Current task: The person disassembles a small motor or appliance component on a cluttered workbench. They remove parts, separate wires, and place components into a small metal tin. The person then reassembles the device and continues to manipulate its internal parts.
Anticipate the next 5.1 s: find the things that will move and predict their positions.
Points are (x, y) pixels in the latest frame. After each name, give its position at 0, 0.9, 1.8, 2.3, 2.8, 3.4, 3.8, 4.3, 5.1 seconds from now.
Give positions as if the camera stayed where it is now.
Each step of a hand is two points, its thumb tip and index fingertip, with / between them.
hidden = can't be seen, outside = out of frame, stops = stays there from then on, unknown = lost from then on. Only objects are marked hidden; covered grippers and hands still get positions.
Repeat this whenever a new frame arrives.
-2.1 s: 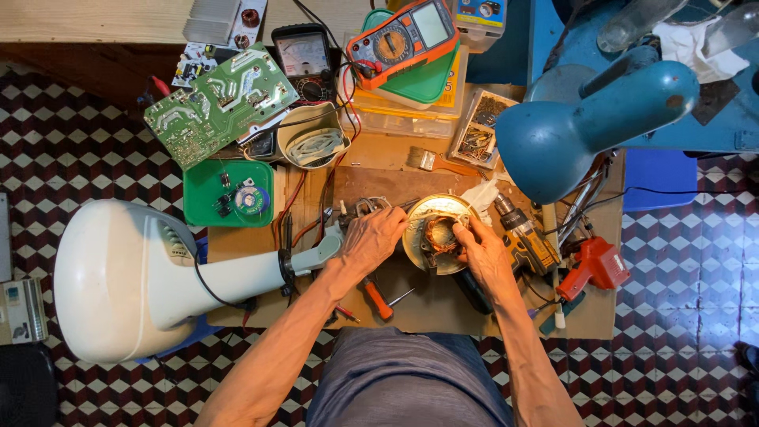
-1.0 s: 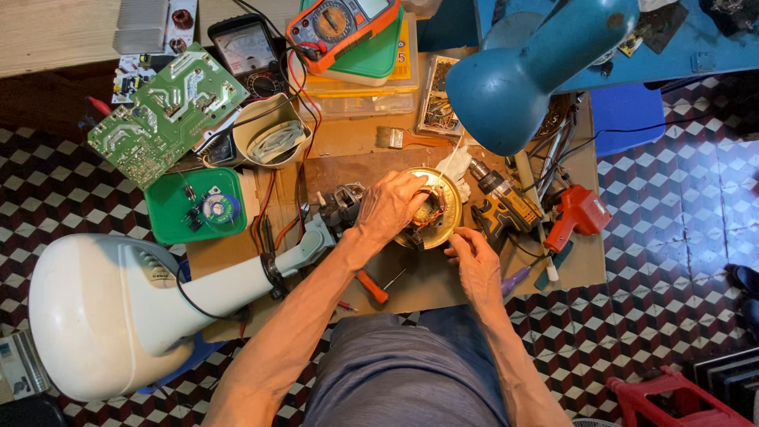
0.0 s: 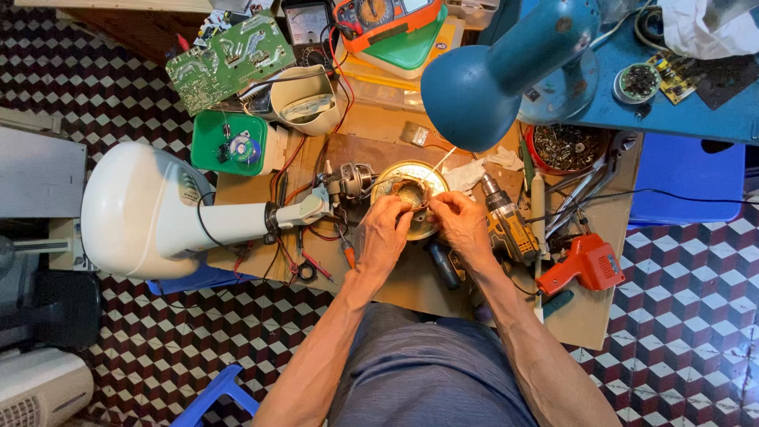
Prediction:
left hand: (408, 213)/(406, 207) (406, 251)/(385, 223) (404, 249)/(393, 240) (404, 217)/(400, 209) (415, 207)/(414, 203) (416, 205)/(415, 199) (417, 204)/(414, 199) (419, 203)/(410, 204) (391, 193)/(390, 185)
right hand: (433, 201)/(429, 201) (418, 238)/(414, 238) (425, 225)/(412, 232) (413, 225)/(406, 230) (419, 223)/(410, 227) (446, 212)/(439, 222) (446, 209)/(438, 216) (437, 215)/(432, 216) (438, 211)/(436, 211)

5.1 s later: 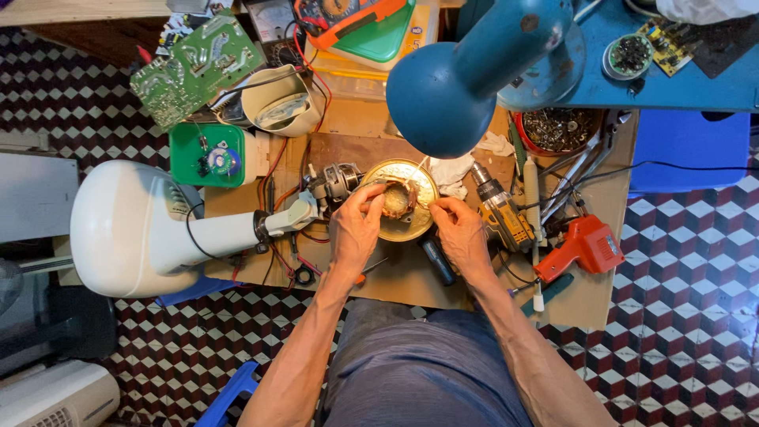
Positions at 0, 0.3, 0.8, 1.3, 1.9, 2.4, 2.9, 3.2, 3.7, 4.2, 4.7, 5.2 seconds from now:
copper-wound motor stator with lead wires: (396, 200) (391, 201) (398, 206) (395, 205) (396, 206) (399, 207) (404, 210) (406, 211) (409, 213) (403, 210) (405, 212) (394, 208)
left hand: (380, 196)/(379, 186) (383, 186)/(383, 173) (413, 184)/(414, 171) (409, 192)/(412, 186) (408, 203)/(412, 189) (415, 215)/(423, 193) (420, 216)/(428, 196) (421, 217)/(428, 196) (421, 217)/(429, 196) (419, 213)/(427, 196) (419, 214)/(425, 196) (365, 173)/(378, 164)
right hand: (433, 207)/(431, 207) (429, 209)/(434, 202) (411, 211)/(423, 212) (411, 208)/(418, 211) (410, 210)/(418, 211) (410, 211)/(416, 211) (414, 211)/(418, 210) (418, 209)/(421, 209) (427, 208)/(425, 212) (413, 209)/(419, 203) (420, 206)/(424, 206) (417, 210)/(424, 209)

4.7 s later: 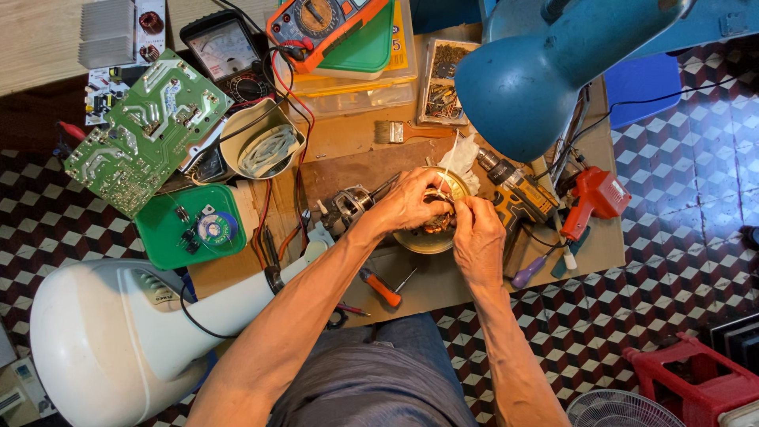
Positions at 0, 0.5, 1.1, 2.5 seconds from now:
left hand: (446, 210)/(443, 190) (390, 187)/(393, 173) (427, 213)/(427, 199) (439, 206)/(440, 195)
right hand: (462, 203)/(462, 201) (460, 208)/(463, 205) (451, 208)/(456, 210) (450, 216)/(456, 210)

